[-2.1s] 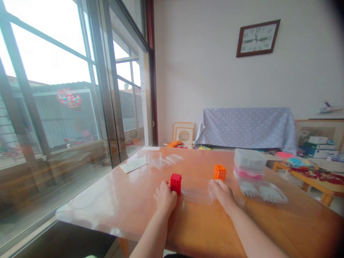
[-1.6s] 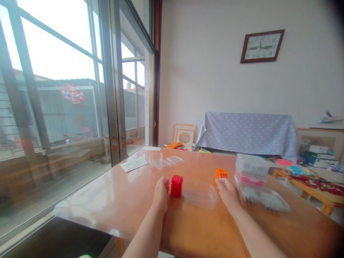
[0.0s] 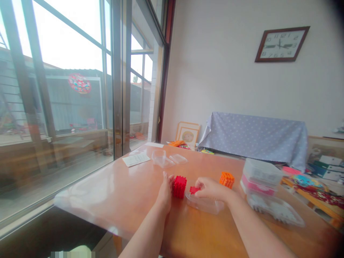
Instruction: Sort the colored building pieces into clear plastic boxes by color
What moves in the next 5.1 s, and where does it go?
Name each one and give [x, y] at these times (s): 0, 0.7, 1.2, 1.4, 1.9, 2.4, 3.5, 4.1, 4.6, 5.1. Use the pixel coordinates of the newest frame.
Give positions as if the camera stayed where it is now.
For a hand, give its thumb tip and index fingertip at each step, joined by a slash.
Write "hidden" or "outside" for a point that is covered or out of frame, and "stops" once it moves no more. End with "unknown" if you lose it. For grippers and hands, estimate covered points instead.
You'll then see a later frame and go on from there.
red building piece: [181, 180] [181, 180] [181, 179] [184, 178] [194, 190] [194, 194] hidden hidden hidden hidden
red building piece: hidden hidden hidden hidden [180, 181] [180, 181] [194, 189] [194, 193] hidden hidden
red building piece: hidden hidden hidden hidden hidden hidden [180, 183] [180, 183] [179, 183] [194, 187]
right hand: [198, 195]/[197, 190] [197, 189]/[197, 193] [183, 186]/[179, 179] [187, 185]/[184, 176] [197, 196]/[194, 193] [197, 191]/[195, 192] [198, 195]/[195, 187] [197, 189]/[195, 189] [183, 189]/[179, 184] [197, 193]/[193, 185]

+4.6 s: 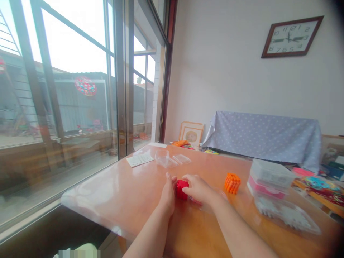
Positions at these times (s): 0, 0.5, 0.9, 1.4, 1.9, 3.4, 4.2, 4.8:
red building piece: [183, 184] [198, 189] [197, 196] [197, 196] hidden hidden hidden hidden
red building piece: hidden [183, 185] [183, 185] [183, 185] [187, 180] [197, 193] [197, 192] hidden
right hand: [186, 190]/[183, 185] [201, 195]/[197, 186] [205, 196]/[202, 195] [192, 190]/[191, 181] [190, 187]/[188, 178] [202, 193]/[201, 191] [200, 186]/[197, 179] [186, 190]/[183, 181]

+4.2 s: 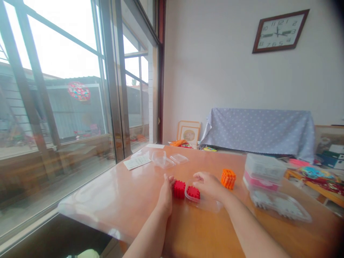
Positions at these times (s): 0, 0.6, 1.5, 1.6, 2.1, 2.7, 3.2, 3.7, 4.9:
red building piece: [179, 185] [179, 185] [194, 190] stops
left hand: [165, 176]/[173, 177] [164, 177]/[173, 178] [165, 177]/[173, 178] [165, 177]/[173, 178] [166, 176]/[173, 178] [173, 172]/[172, 170] [174, 176]/[175, 176] [174, 176]/[175, 177] [179, 185]/[182, 174]
right hand: [195, 184]/[193, 178] [182, 189]/[179, 180] [200, 189]/[198, 188] [201, 190]/[200, 190] [210, 182]/[210, 185] [222, 180]/[221, 183] [209, 186]/[206, 190] [206, 187]/[202, 191] [223, 175]/[218, 178]

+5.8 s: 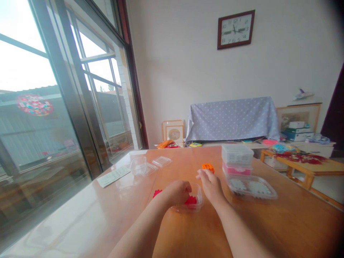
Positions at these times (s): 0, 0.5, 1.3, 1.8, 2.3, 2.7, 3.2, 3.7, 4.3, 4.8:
red building piece: [157, 193] [157, 193] [157, 193] [157, 193] [157, 193] [157, 196] [181, 191] [193, 197] stops
red building piece: hidden hidden hidden hidden hidden hidden hidden [157, 197] [157, 197] [158, 189]
left hand: [186, 196]/[190, 194] [191, 197]/[192, 200] [169, 194]/[175, 190] [171, 194]/[175, 194] [154, 194]/[160, 185] [154, 203]/[158, 190] [179, 198]/[182, 188] [191, 205]/[192, 196] [158, 196]/[162, 186] [156, 195]/[159, 184]
right hand: [201, 171]/[199, 177] [200, 172]/[198, 177] [189, 181]/[188, 184] [187, 182]/[187, 187] [195, 175]/[193, 179] [195, 176]/[193, 179] [197, 173]/[195, 178] stops

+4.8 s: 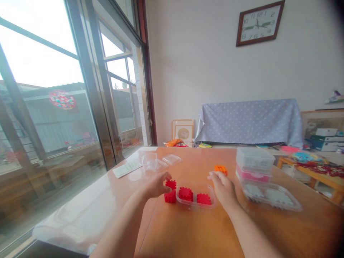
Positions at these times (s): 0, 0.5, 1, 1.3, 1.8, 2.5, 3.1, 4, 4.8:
red building piece: [171, 184] [205, 192] [204, 195] [204, 197] [204, 197] [204, 197] hidden hidden hidden
red building piece: hidden [172, 192] [172, 192] [172, 192] [170, 193] [179, 180] [206, 195] [204, 198] hidden
red building piece: hidden hidden hidden hidden hidden [172, 193] [172, 193] [171, 195] [205, 193]
left hand: [169, 190]/[171, 180] [203, 200]/[203, 191] unknown

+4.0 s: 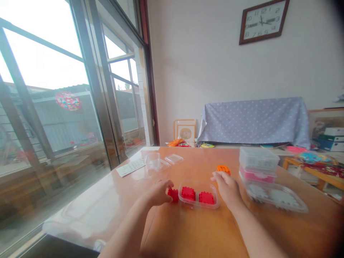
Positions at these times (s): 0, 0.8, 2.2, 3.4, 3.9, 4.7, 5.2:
red building piece: [173, 193] [207, 193] [214, 195] [203, 193] [201, 192] stops
left hand: [170, 201]/[173, 189] [203, 199]/[204, 191] [207, 197]/[205, 205] [173, 175]/[175, 180] [173, 174]/[174, 180] stops
right hand: [216, 174]/[214, 178] [219, 172]/[216, 176] [220, 171]/[217, 176] [211, 191]/[209, 193] [211, 193]/[206, 192] [212, 195]/[202, 195] [209, 200]/[203, 192]

